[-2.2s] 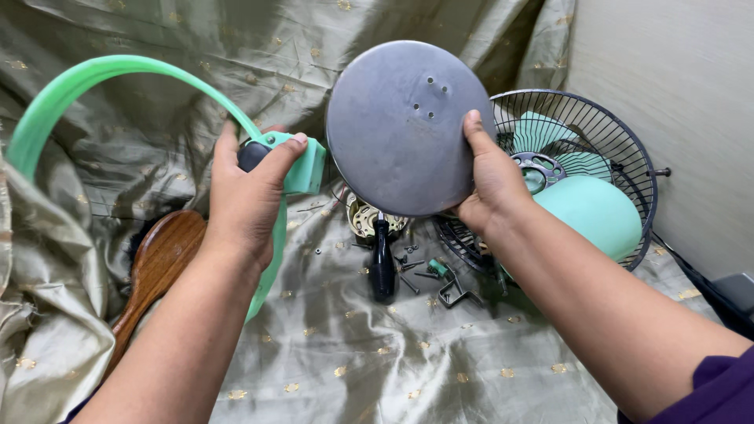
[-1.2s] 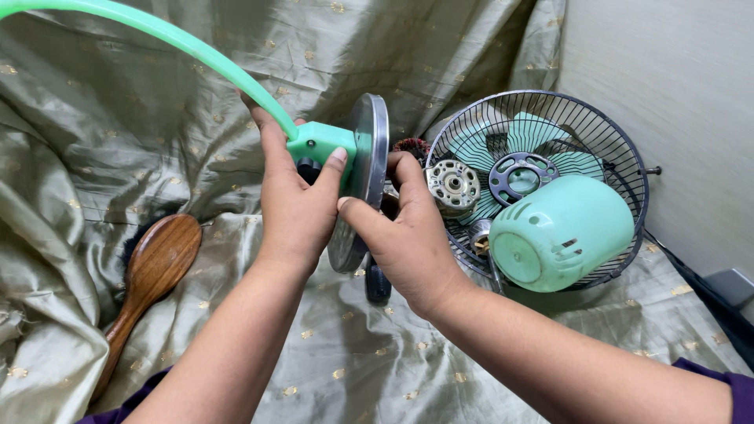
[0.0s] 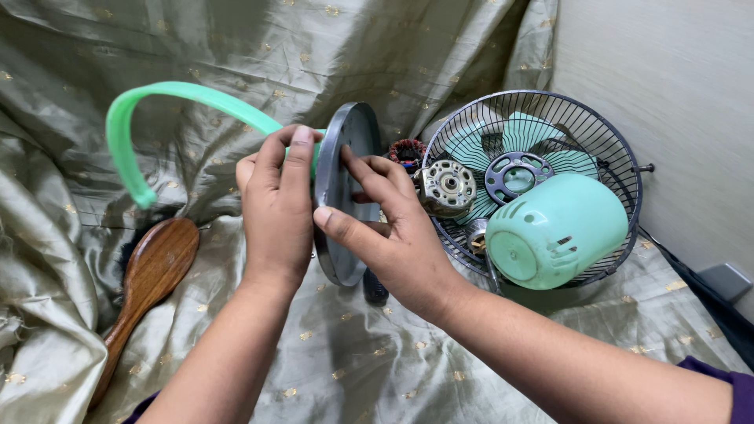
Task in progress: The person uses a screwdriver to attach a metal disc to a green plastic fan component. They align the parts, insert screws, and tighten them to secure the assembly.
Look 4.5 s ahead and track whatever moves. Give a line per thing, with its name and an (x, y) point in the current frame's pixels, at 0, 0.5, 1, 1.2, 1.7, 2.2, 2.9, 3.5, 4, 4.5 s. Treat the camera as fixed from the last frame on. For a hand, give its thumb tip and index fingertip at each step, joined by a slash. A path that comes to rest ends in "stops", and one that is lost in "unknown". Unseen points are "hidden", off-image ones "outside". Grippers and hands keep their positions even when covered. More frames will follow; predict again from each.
green curved plastic fan bracket: (242, 112) (238, 118) (191, 129) (186, 130) (182, 137) (170, 137) (147, 137) (155, 141) (152, 139) (157, 152)
grey metal disc: (349, 193) (331, 193) (308, 178) (307, 184) (303, 186) (299, 179) (282, 183) (285, 191) (290, 196) (290, 186)
left hand: (308, 138)/(315, 132) (295, 162)/(313, 145) (259, 150)/(257, 124) (262, 159)/(257, 129) (256, 160)/(250, 130) (242, 152)/(240, 124) (166, 132)/(256, 126) (259, 160)/(251, 126) (260, 189)/(258, 138) (257, 185)/(261, 140)
right hand: (325, 219)/(342, 155) (346, 233)/(320, 168) (441, 227)/(417, 212) (420, 255)/(397, 242) (397, 262)/(392, 259) (396, 241)/(397, 236) (329, 202)/(325, 223) (330, 204)/(327, 226) (330, 205)/(331, 224) (330, 193)/(353, 177)

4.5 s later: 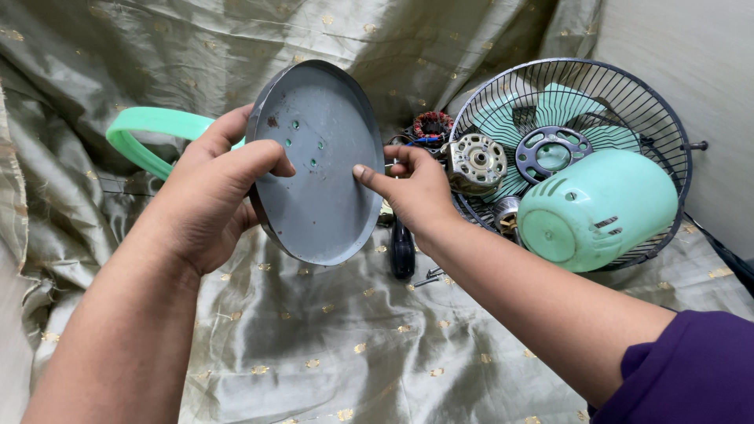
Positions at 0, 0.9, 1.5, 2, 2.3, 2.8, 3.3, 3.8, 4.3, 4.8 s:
green curved plastic fan bracket: (179, 124) (181, 130) (186, 128) (190, 132) (204, 131) (200, 137) (202, 131) (200, 129) (200, 126) (194, 128)
grey metal disc: (316, 163) (314, 163) (316, 169) (329, 181) (336, 187) (330, 190) (331, 192) (325, 194) (323, 197) (321, 200)
small dark screw: (390, 165) (300, 126) (301, 127) hidden hidden hidden hidden hidden hidden (314, 159)
left hand: (282, 160)/(285, 113) (283, 161)/(276, 107) (300, 169)/(285, 112) (326, 193)/(299, 127) (329, 198)/(309, 133) (317, 194)/(307, 136) (330, 166)/(316, 132) (288, 130)/(309, 136) (246, 125)/(293, 139) (316, 170)/(288, 137)
right hand: (357, 170)/(380, 154) (304, 133)/(300, 115) (310, 136)/(307, 118) (330, 141)/(332, 142) (334, 133)/(346, 158) (327, 158)/(338, 161) (325, 141)/(333, 181) (325, 139)/(332, 173) (324, 149)/(337, 146) (344, 161)/(354, 178)

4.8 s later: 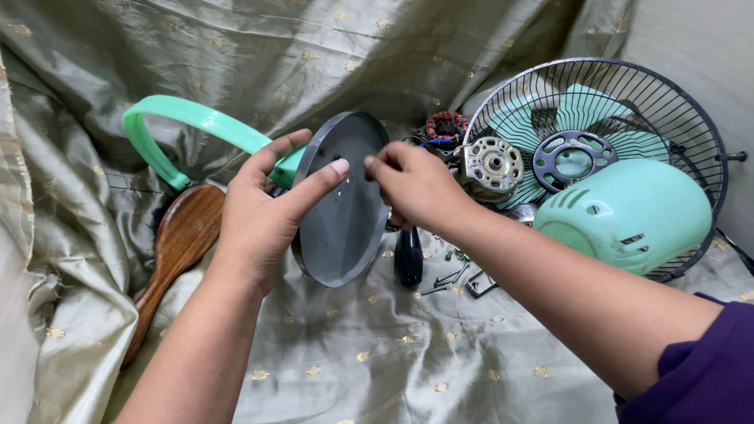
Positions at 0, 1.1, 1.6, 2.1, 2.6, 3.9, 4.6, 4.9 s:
green curved plastic fan bracket: (222, 125) (227, 133) (224, 142) (224, 140) (231, 136) (226, 134) (201, 136) (198, 135)
grey metal disc: (342, 200) (347, 189) (347, 185) (349, 185) (353, 183) (352, 176) (323, 152) (325, 153)
black-handled screwdriver: (408, 247) (459, 178) (466, 184) (470, 183) (477, 170) (475, 173) (417, 217) (413, 208)
small dark screw: (337, 159) (341, 154) (340, 153) (342, 152) (347, 146) (343, 140) (302, 106) (305, 110)
left hand: (339, 170)/(311, 136) (293, 157)/(292, 145) (291, 161)/(282, 159) (294, 162)/(267, 168) (304, 154)/(272, 141) (294, 152)/(270, 124) (257, 138)/(233, 104) (256, 139)/(234, 106)
right hand: (365, 162)/(373, 179) (476, 194)/(470, 179) (474, 203)/(477, 173) (474, 201)/(475, 173) (483, 183)/(495, 155) (452, 193)/(481, 175) (366, 222)/(392, 228) (366, 217)/(393, 222)

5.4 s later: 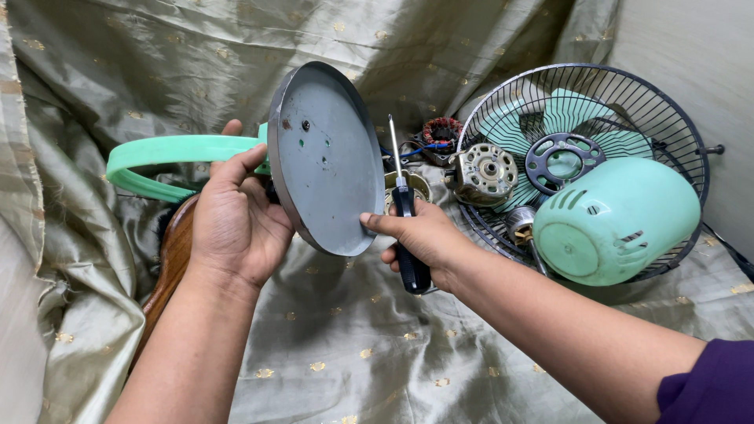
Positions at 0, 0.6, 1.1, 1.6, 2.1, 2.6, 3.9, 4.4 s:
green curved plastic fan bracket: (200, 147) (202, 148) (203, 148) (199, 153) (201, 154) (218, 158) (224, 154) (227, 149)
grey metal disc: (326, 159) (326, 165) (330, 167) (325, 164) (332, 177) (344, 189) (348, 186) (351, 182)
black-handled screwdriver: (404, 205) (408, 212) (409, 200) (412, 194) (438, 171) (444, 177) (445, 180) (445, 170)
small dark screw: (305, 125) (308, 128) (310, 134) (304, 133) (315, 143) (335, 154) (340, 151) (341, 146)
left hand: (256, 149)/(235, 118) (258, 148)/(239, 120) (259, 154)/(244, 122) (262, 149)/(233, 131) (283, 158)/(244, 136) (306, 168)/(263, 144) (310, 145)/(319, 148) (321, 137)/(339, 158)
right hand: (364, 216)/(391, 218) (369, 219)/(391, 222) (371, 208)/(393, 208) (405, 218)/(412, 183) (433, 197)/(441, 160) (444, 202)/(449, 167) (445, 204)/(451, 171) (459, 195)/(454, 157)

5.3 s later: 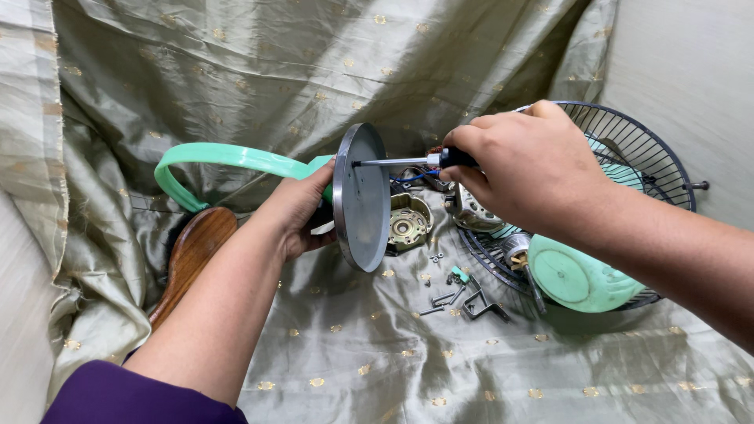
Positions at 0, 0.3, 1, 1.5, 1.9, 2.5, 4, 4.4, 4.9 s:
black-handled screwdriver: (448, 158) (450, 163) (456, 153) (453, 169) (457, 157) (473, 181) (459, 182) (461, 173) (470, 186)
small dark screw: (356, 164) (356, 165) (362, 163) (359, 167) (359, 168) (363, 174) (358, 172) (362, 174) (364, 179)
left hand: (342, 153)/(352, 179) (343, 156)/(353, 182) (346, 155)/(337, 178) (348, 159)/(337, 182) (341, 161)/(331, 182) (343, 169)/(327, 184) (340, 167)/(332, 182) (344, 171)/(332, 182) (344, 176)/(332, 189)
right hand: (447, 182)/(460, 157) (444, 191)/(450, 134) (453, 167)/(472, 149) (450, 192)/(473, 160) (449, 175)/(469, 150) (446, 177)/(469, 191) (446, 210)/(436, 159) (459, 196)/(466, 164) (445, 187)/(429, 171)

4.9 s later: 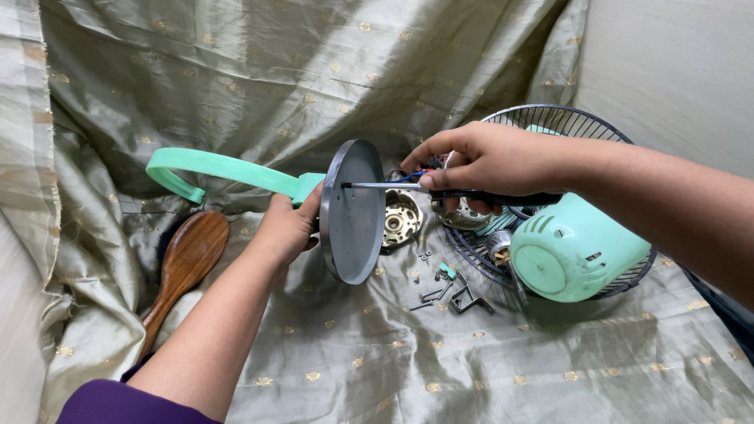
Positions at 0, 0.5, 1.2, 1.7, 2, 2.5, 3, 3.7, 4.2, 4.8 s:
black-handled screwdriver: (445, 190) (438, 188) (438, 220) (434, 196) (440, 218) (433, 204) (437, 208) (436, 202) (436, 207) (432, 307)
left hand: (326, 182)/(315, 196) (321, 185)/(314, 194) (321, 183)/(314, 193) (319, 180)/(317, 191) (319, 185)/(312, 194) (321, 184)/(323, 193) (320, 183)/(317, 194) (323, 183)/(321, 194) (321, 182)/(321, 194) (329, 197)/(312, 165)
right hand: (422, 191)/(406, 176) (439, 211)/(430, 173) (412, 203)/(423, 218) (451, 211)/(442, 182) (422, 214)/(426, 217) (426, 231)/(433, 179) (422, 207)/(418, 189) (422, 209)/(444, 200) (429, 235)/(428, 189) (429, 319)/(426, 285)

